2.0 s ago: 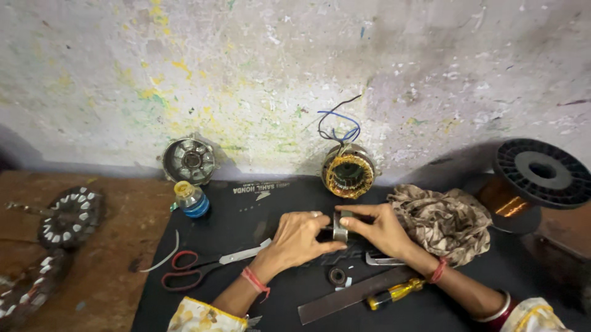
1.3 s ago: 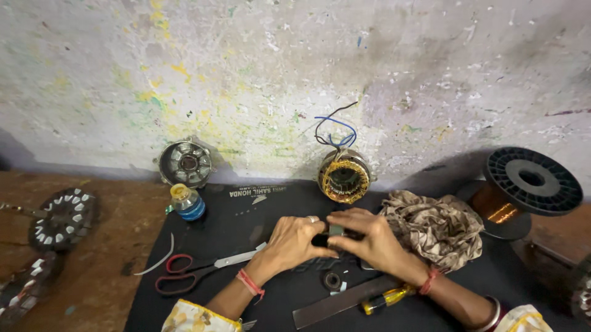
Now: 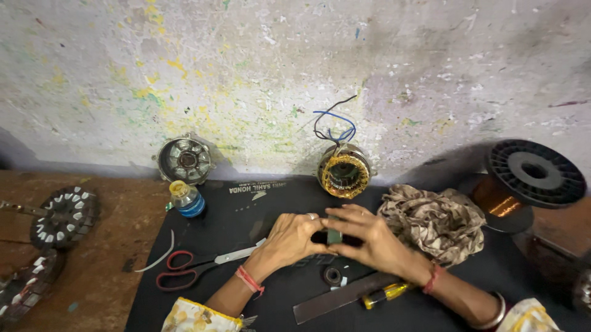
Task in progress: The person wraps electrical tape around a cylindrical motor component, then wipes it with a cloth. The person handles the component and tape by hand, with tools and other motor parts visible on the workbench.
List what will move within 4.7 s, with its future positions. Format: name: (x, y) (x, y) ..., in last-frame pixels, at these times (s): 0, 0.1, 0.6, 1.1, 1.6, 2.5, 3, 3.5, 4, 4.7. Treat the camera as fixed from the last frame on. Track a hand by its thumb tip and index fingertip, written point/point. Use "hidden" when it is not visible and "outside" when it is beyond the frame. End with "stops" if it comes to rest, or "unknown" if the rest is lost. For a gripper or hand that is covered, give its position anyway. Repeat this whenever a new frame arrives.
metal motor rotor with shaft: (332, 233) (333, 232) (333, 235) (334, 230) (330, 227) (330, 233) (323, 219) (324, 226) (329, 228) (321, 228)
green-backed dark strip (tape or emery cloth): (333, 236) (335, 235) (335, 238) (346, 212) (348, 209) (335, 230) (336, 220) (337, 230) (344, 236) (334, 233)
left hand: (334, 252)/(322, 228) (333, 252)/(320, 229) (334, 255)/(322, 230) (333, 252)/(318, 227) (335, 247)/(316, 226) (333, 256)/(315, 232) (329, 237)/(320, 222) (331, 249)/(320, 224) (336, 251)/(319, 226) (326, 236)/(311, 237)
right hand: (335, 248)/(329, 220) (335, 248)/(328, 221) (335, 251)/(329, 222) (349, 208)/(343, 197) (353, 206)/(347, 195) (338, 225)/(333, 213) (340, 230)/(338, 210) (340, 239)/(338, 229) (344, 233)/(344, 225) (346, 239)/(338, 231)

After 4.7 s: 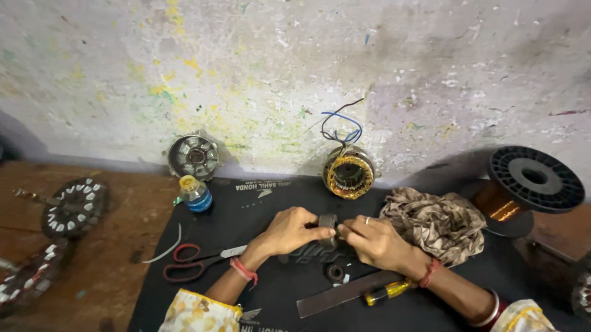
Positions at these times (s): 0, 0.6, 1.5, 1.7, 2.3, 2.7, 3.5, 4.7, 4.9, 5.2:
green-backed dark strip (tape or emery cloth): (340, 232) (346, 231) (347, 234) (349, 236) (349, 235) (341, 241) (346, 242) (344, 227) stops
left hand: (332, 235)/(316, 236) (332, 234)/(322, 222) (333, 244)/(320, 225) (335, 245)/(314, 225) (331, 241)/(314, 219) (326, 247)/(317, 244) (335, 249)/(317, 227) (331, 246)/(317, 221) (334, 239)/(317, 221) (339, 243)/(325, 224)
right hand: (352, 238)/(344, 230) (351, 232)/(348, 223) (352, 234)/(353, 228) (352, 228)/(354, 221) (348, 221)/(353, 223) (355, 245)/(345, 240) (346, 230)/(347, 225) (348, 232)/(349, 223) (349, 229)/(348, 219) (347, 230)/(346, 217)

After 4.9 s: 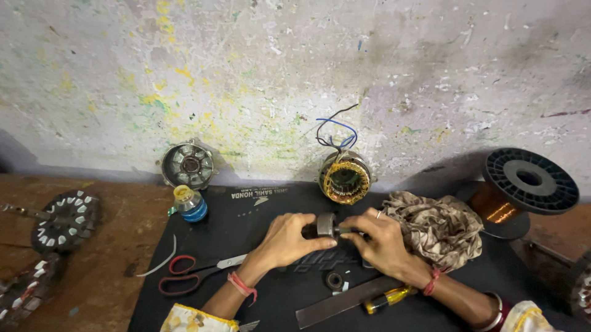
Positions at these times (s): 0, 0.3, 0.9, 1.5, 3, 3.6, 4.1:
metal motor rotor with shaft: (325, 226) (325, 228) (327, 232) (326, 228) (308, 217) (314, 221) (323, 232)
green-backed dark strip (tape or emery cloth): (343, 231) (343, 231) (342, 242) (340, 245) (333, 248) stops
beige patterned cloth: (433, 230) (433, 230) (433, 230) (433, 230) (428, 236) (422, 232) (361, 253)
left hand: (332, 246)/(315, 228) (337, 251)/(323, 231) (338, 257)/(329, 240) (338, 242)/(330, 240) (297, 206)/(300, 227) (306, 210)/(308, 230) (320, 213)/(329, 230)
right hand: (347, 236)/(346, 225) (345, 237)/(344, 223) (350, 240)/(344, 228) (352, 241)/(341, 229) (388, 198)/(389, 188) (419, 230)/(414, 215) (358, 240)/(348, 222)

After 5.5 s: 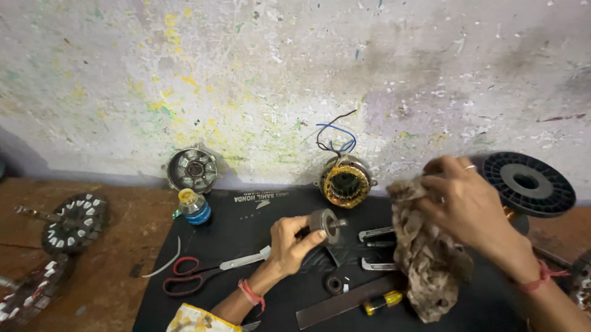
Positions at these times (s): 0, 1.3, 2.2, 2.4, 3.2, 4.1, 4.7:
metal motor rotor with shaft: (323, 227) (334, 234) (325, 228) (335, 237) (335, 236) (328, 233) (331, 240)
beige patterned cloth: (428, 251) (387, 269) (408, 244) (391, 258) (391, 259) (388, 268) (391, 261)
left hand: (325, 233)/(326, 225) (346, 255)/(323, 239) (320, 225)/(318, 239) (329, 237)/(321, 251) (331, 236)/(331, 244) (315, 217)/(317, 243) (329, 231)/(322, 251)
right hand: (420, 197)/(425, 177) (353, 239)/(350, 231) (402, 173)/(394, 178) (369, 209)/(368, 196) (375, 204)/(369, 201) (360, 234)/(357, 230) (360, 255)/(346, 243)

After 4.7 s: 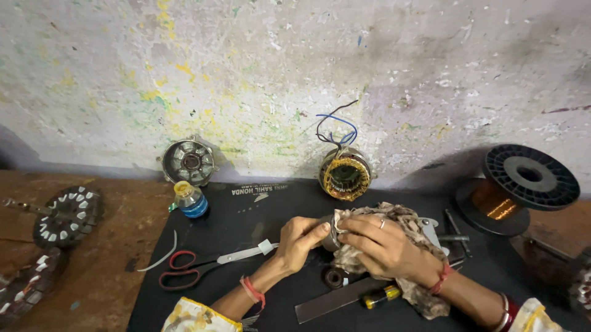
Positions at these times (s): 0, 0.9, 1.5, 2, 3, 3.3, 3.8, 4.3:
metal motor rotor with shaft: (331, 231) (336, 227) (338, 231) (317, 214) (318, 230) stops
green-backed dark strip (tape or emery cloth): (333, 250) (333, 250) (333, 250) (333, 250) (325, 251) (339, 217) (339, 211) (341, 210)
beige patterned cloth: (392, 254) (390, 258) (392, 257) (432, 235) (447, 229) stops
left hand: (328, 223)/(322, 243) (333, 245)/(325, 221) (327, 242)/(327, 223) (323, 225)/(309, 216) (314, 208)/(306, 211) (325, 227)/(317, 199) (326, 250)/(314, 202) (326, 252)/(322, 210)
right hand: (360, 248)/(346, 235) (355, 226)/(349, 218) (354, 223)/(345, 220) (426, 195)/(412, 180) (341, 251)/(338, 244) (361, 224)/(356, 223) (370, 226)/(350, 217) (368, 225)/(351, 216)

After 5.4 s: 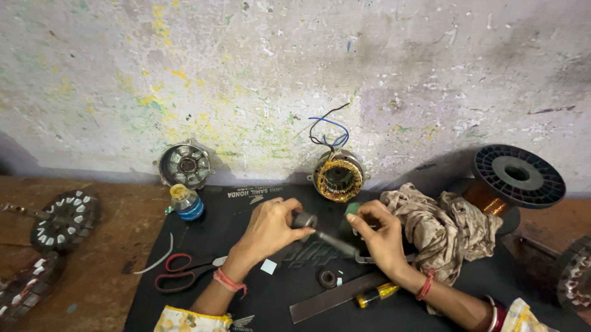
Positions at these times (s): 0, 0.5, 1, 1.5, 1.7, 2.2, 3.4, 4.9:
green-backed dark strip (tape or emery cloth): (353, 211) (362, 207) (337, 231) (340, 228) (340, 229) (338, 225) hidden (333, 225)
left hand: (308, 234)/(299, 214) (320, 249)/(315, 209) (324, 248)/(314, 213) (310, 245)/(302, 212) (312, 252)/(303, 213) (310, 249)/(303, 217) (317, 244)/(308, 220) (326, 229)/(321, 224)
right hand: (351, 218)/(354, 219) (361, 211)/(367, 201) (335, 233)/(331, 220) (339, 233)/(336, 220) (338, 232)/(338, 219) (344, 231)/(337, 220) (345, 238)/(331, 210) (332, 235)/(331, 216)

